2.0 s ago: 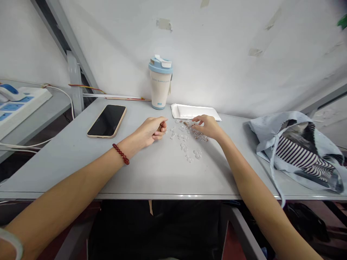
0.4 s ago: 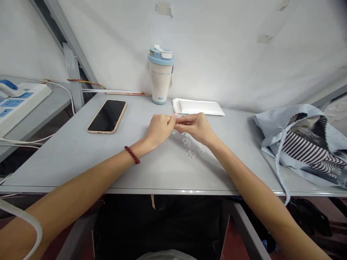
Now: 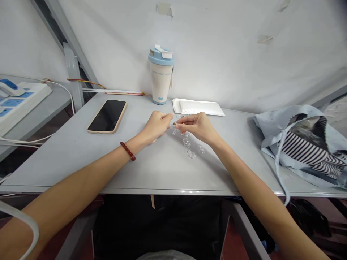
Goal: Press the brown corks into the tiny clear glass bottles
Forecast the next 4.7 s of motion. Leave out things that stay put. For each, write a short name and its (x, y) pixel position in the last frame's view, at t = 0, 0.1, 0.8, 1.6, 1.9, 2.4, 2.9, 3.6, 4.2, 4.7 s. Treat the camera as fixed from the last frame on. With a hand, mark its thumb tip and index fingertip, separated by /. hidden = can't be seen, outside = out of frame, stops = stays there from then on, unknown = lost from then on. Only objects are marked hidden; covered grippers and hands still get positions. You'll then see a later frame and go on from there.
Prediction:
bunch of small brown corks: (166, 126) (165, 123) (158, 118) (163, 121) (163, 122) (164, 123) (165, 125) (174, 134) (168, 127) (168, 128)
tiny clear glass bottle: (175, 124) (177, 121) (186, 123) hidden hidden hidden hidden hidden hidden hidden
left hand: (172, 115)/(163, 123) (173, 117)/(167, 124) (166, 108)/(162, 115) (169, 116)/(169, 120) (169, 117)/(169, 120) (170, 119)/(170, 123) (171, 123)/(171, 125) (183, 123)/(177, 133) (175, 123)/(174, 128) (180, 126)/(173, 130)
right hand: (174, 127)/(176, 126) (176, 124)/(177, 124) (186, 126)/(188, 123) (208, 133)/(210, 135) (200, 129)/(206, 135) (195, 125)/(198, 122) (200, 130)/(198, 127) (182, 132)/(185, 125) (182, 131)/(183, 114) (184, 131)/(179, 121)

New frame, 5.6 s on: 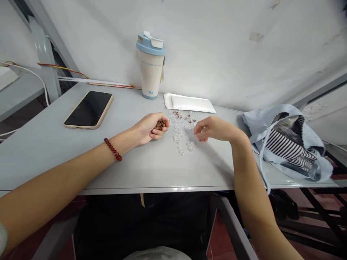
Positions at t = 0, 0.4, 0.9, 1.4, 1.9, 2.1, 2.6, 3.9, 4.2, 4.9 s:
bunch of small brown corks: (160, 126) (166, 131) (153, 118) (156, 123) (167, 131) (166, 130) hidden (159, 125) (159, 126) (164, 127)
tiny clear glass bottle: (196, 135) (175, 122) hidden hidden hidden hidden hidden hidden hidden hidden
left hand: (169, 122)/(167, 126) (177, 122)/(169, 129) (159, 114)/(158, 116) (163, 119)/(162, 122) (178, 120)/(172, 131) (176, 125)/(170, 130) (174, 122)/(167, 128) (168, 121)/(161, 124) (169, 122)/(161, 124) (172, 123)/(171, 123)
right hand: (196, 138)/(197, 137) (174, 123)/(176, 123) (196, 115)/(193, 116) (198, 126)/(198, 126) (171, 126)/(175, 129) (169, 125)/(177, 131) (171, 120)/(174, 126) (191, 120)/(189, 119) (194, 121)/(190, 121) (168, 120)/(168, 120)

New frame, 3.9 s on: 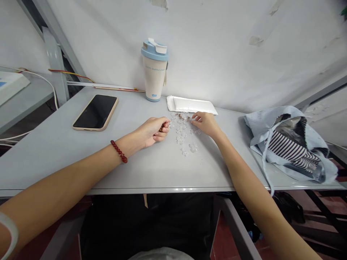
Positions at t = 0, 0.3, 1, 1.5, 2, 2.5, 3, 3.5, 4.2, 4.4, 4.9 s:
left hand: (172, 123)/(164, 126) (172, 124)/(164, 126) (175, 125)/(174, 125) (173, 124)/(170, 128) (165, 121)/(163, 121) (170, 121)/(170, 126) (177, 119)/(175, 128) (175, 119)/(173, 127) stops
right hand: (193, 122)/(191, 121) (196, 123)/(192, 123) (171, 122)/(171, 122) (174, 121)/(176, 119) (194, 122)/(190, 120) (194, 125)/(194, 126) (177, 121)/(181, 119) (189, 119)/(194, 117) (184, 121)/(180, 118) (183, 122)/(180, 120) (177, 123)/(176, 120)

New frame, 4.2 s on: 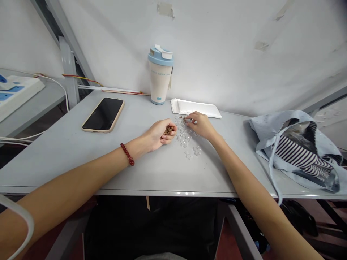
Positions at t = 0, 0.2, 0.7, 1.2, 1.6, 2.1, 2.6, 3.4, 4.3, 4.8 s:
bunch of small brown corks: (169, 131) (169, 131) (171, 132) (170, 129) (170, 128) (169, 128) (168, 129) (175, 135) (170, 131) hidden
left hand: (175, 127)/(174, 130) (175, 128)/(174, 130) (177, 123)/(176, 130) (174, 125)/(170, 133) (172, 126)/(168, 128) (174, 127)/(167, 128) (174, 124)/(174, 128) (183, 123)/(177, 135) (177, 123)/(177, 131) (178, 120)/(174, 131)
right hand: (188, 124)/(184, 121) (187, 125)/(184, 123) (181, 126)/(180, 123) (185, 129)/(184, 127) (185, 120)/(178, 113) (186, 124)/(179, 119) (190, 114)/(192, 109) (180, 124)/(177, 128) (189, 121)/(184, 118) (180, 125)/(179, 128)

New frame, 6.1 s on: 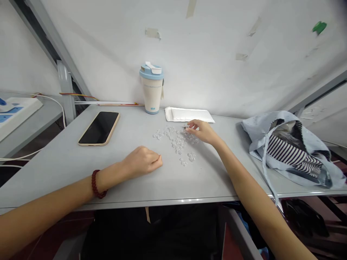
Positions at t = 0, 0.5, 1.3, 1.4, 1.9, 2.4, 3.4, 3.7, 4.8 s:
bunch of small brown corks: hidden (165, 134) (169, 141) (169, 140) (172, 141) (166, 135) hidden hidden (168, 138)
left hand: (161, 158)/(147, 162) (170, 130)/(167, 130) (176, 136)/(173, 139) (177, 136)/(173, 139) (177, 131)/(176, 139) (170, 132)/(167, 135) unknown
right hand: (187, 130)/(187, 129) (189, 137)/(193, 137) (184, 133)/(183, 131) (184, 133)/(182, 131) (179, 136)/(179, 136) (188, 128)/(187, 128) (178, 134)/(176, 135) (179, 133)/(174, 134) (180, 131)/(178, 130)

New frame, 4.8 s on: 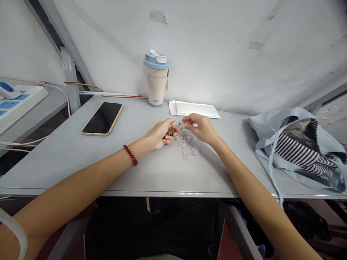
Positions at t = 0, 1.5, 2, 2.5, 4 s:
bunch of small brown corks: (171, 131) (149, 115) hidden hidden (155, 125)
pile of tiny clear glass bottles: (186, 142) (188, 130) (189, 130) (196, 131) (189, 132)
left hand: (177, 122)/(176, 129) (152, 112)/(150, 112) (142, 104)/(140, 106) (159, 118)/(157, 126) (155, 107)/(160, 109)
right hand: (183, 125)/(181, 124) (153, 139)/(154, 122) (163, 124)/(165, 123) (175, 125)/(178, 124) (204, 105)/(204, 107)

